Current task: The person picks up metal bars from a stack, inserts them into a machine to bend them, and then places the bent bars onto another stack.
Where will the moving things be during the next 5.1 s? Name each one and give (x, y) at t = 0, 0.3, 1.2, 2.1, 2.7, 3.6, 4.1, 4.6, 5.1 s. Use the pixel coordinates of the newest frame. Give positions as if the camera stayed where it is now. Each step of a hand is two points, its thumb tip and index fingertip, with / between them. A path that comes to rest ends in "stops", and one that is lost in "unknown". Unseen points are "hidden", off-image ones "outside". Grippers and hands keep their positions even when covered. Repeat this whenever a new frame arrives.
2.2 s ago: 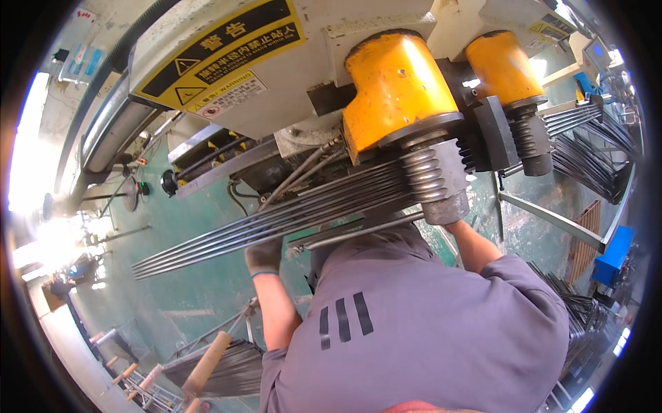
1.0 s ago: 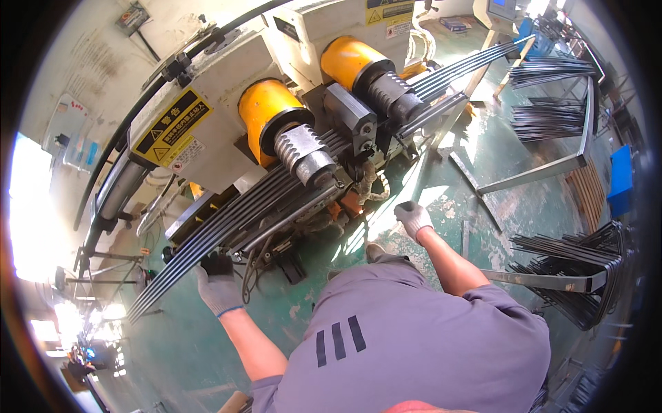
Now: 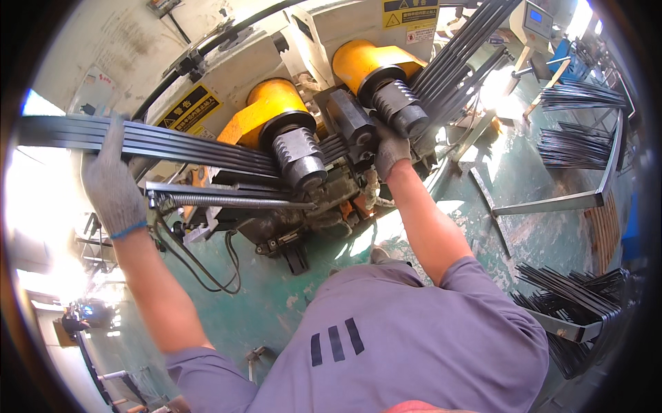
bundle of dark metal bars: (336, 148) (334, 149) (326, 151) (334, 148) (334, 153) (340, 151) (363, 191) (297, 393) outside
left hand: (117, 119)/(119, 114) (180, 50)/(177, 39) outside outside (203, 20)/(192, 13) (224, 22)/(199, 13) (125, 232)/(127, 228) outside outside
right hand: (376, 119)/(375, 113) (373, 115)/(376, 111) (371, 126)/(371, 115) (372, 119)/(374, 113) (370, 132)/(367, 125) (369, 130)/(365, 124) (399, 144)/(397, 135) (269, 334)/(264, 324) outside

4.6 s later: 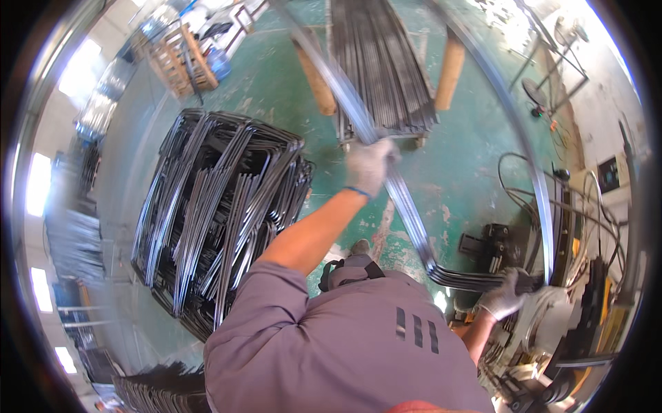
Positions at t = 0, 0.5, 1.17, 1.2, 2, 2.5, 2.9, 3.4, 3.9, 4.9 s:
bundle of dark metal bars: (478, 282) (326, 203) (280, 188) (278, 185) (297, 147) (297, 147) (297, 147) hidden hidden hidden
bundle of dark metal bars: hidden hidden hidden hidden (353, 69) (364, 56) (384, 72) (383, 145) (467, 237) (537, 365)
left hand: (393, 148)/(391, 146) (222, 192)/(216, 190) (216, 212)/(215, 213) (216, 211)/(214, 213) (310, 123)/(310, 120) (346, 114)/(348, 112) (362, 112)/(364, 114) (390, 124)/(391, 127) (492, 135)/(494, 135) (581, 231)/(578, 238)
right hand: (515, 274)/(521, 275) (346, 178)/(350, 177) (283, 174)/(297, 178) (288, 170)/(303, 174) (351, 112)/(361, 118) (372, 95)/(372, 101) (395, 116)/(404, 128) (404, 293)/(407, 299) (422, 389)/(424, 389) (528, 394)/(524, 393)

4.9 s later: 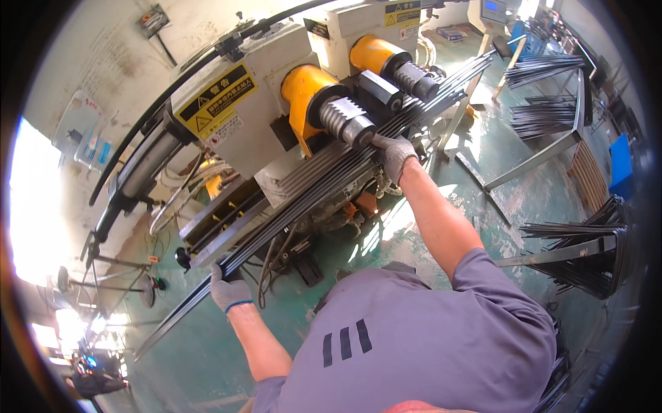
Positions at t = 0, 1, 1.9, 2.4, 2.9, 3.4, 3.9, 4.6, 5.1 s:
bundle of dark metal bars: (346, 170) (380, 135) (351, 145) (352, 149) (339, 155) (382, 141) (411, 154) (379, 133) (365, 126)
left hand: (209, 264)/(216, 258) (231, 226)/(238, 216) (202, 264)/(210, 248) (148, 318)/(153, 309) (153, 310)/(155, 299) (152, 317)/(158, 304) (277, 272)/(273, 266) (262, 248)/(272, 242) (220, 246)/(233, 233)
right hand: (373, 133)/(374, 134) (393, 160)/(391, 166) (414, 198)/(415, 205) (430, 251)/(431, 254) (407, 244)/(408, 248) (407, 255)/(409, 261) (410, 214)/(412, 218) (423, 235)/(425, 240) (394, 157)/(396, 154)

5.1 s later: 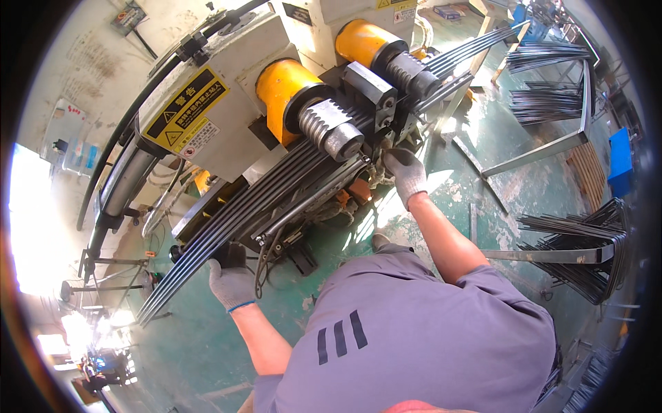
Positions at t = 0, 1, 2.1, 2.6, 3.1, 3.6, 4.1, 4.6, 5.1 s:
bundle of dark metal bars: (357, 122) (376, 108) (378, 105) (379, 104) (386, 98) (382, 106) (383, 101) (381, 113) (413, 190)
left hand: (208, 258)/(220, 243) (123, 54)/(128, 57) outside outside outside outside outside outside (177, 293)/(166, 294)
right hand: (389, 156)/(390, 153) (389, 89)/(386, 87) (382, 92)/(380, 87) (382, 88)/(381, 85) (372, 97)/(372, 87) (382, 107)/(374, 102) (382, 110)/(374, 104) (386, 116)/(374, 111) (419, 109)/(411, 100)

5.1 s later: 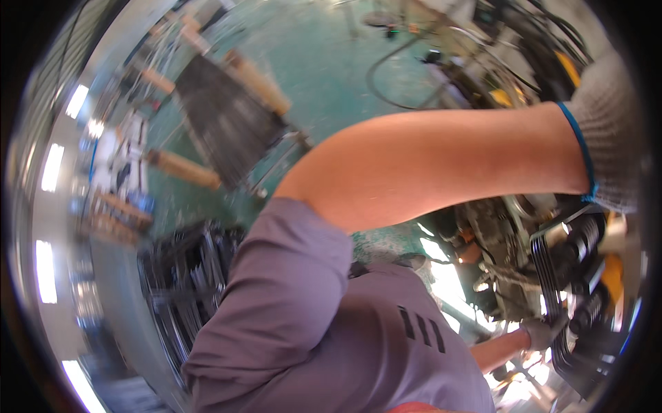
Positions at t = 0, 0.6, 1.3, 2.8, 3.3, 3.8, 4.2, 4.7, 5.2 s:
bundle of dark metal bars: (551, 294) (263, 238) (197, 264) (185, 198) (185, 198) hidden hidden hidden hidden
bundle of dark metal bars: hidden hidden hidden (229, 124) (226, 119) (253, 160) (284, 179) (430, 203) (533, 231)
left hand: (602, 119)/(599, 108) (197, 221)/(195, 221) (186, 303)/(184, 304) (199, 179)/(199, 175) (225, 158)/(228, 158) (255, 147)/(256, 148) (237, 101)/(241, 100) (361, 72)/(376, 70) (438, 72)/(444, 81)
right hand: (556, 315)/(563, 309) (345, 173)/(350, 172) (223, 248)/(230, 242) (249, 158)/(260, 152) (247, 146)/(257, 152) (323, 265)/(329, 268) (415, 352)/(423, 350) (477, 306)/(479, 298) (556, 278)/(546, 279)

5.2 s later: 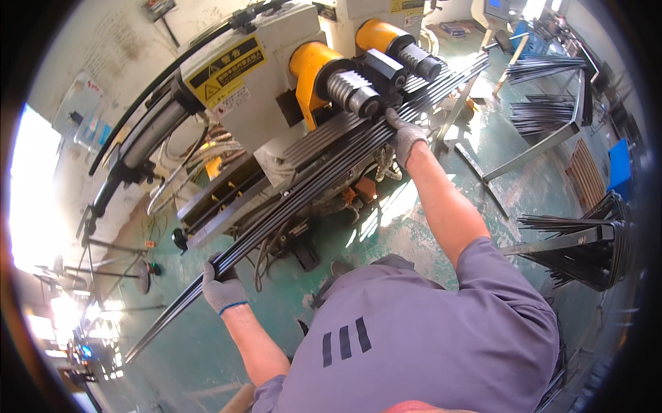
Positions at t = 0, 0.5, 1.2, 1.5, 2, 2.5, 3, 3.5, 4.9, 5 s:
bundle of dark metal bars: (352, 153) (377, 113) (387, 113) (387, 112) (385, 111) (355, 119) (354, 127) (349, 126) (391, 137) (387, 133)
left hand: (203, 263)/(210, 257) (219, 209)/(227, 198) (207, 225)/(212, 213) (213, 218)/(219, 206) (211, 218)/(216, 210) (208, 225)/(214, 211) (149, 297)/(153, 289) (153, 286)/(154, 281) (277, 231)/(277, 225) (272, 226)/(266, 219)
right hand: (391, 110)/(392, 119) (375, 116)/(372, 114) (377, 126)/(370, 124) (372, 119)/(364, 119) (393, 129)/(391, 137) (388, 173)/(388, 178) (432, 222)/(432, 227) (412, 230)/(414, 233) (401, 183)/(404, 188) (405, 187)/(408, 193)

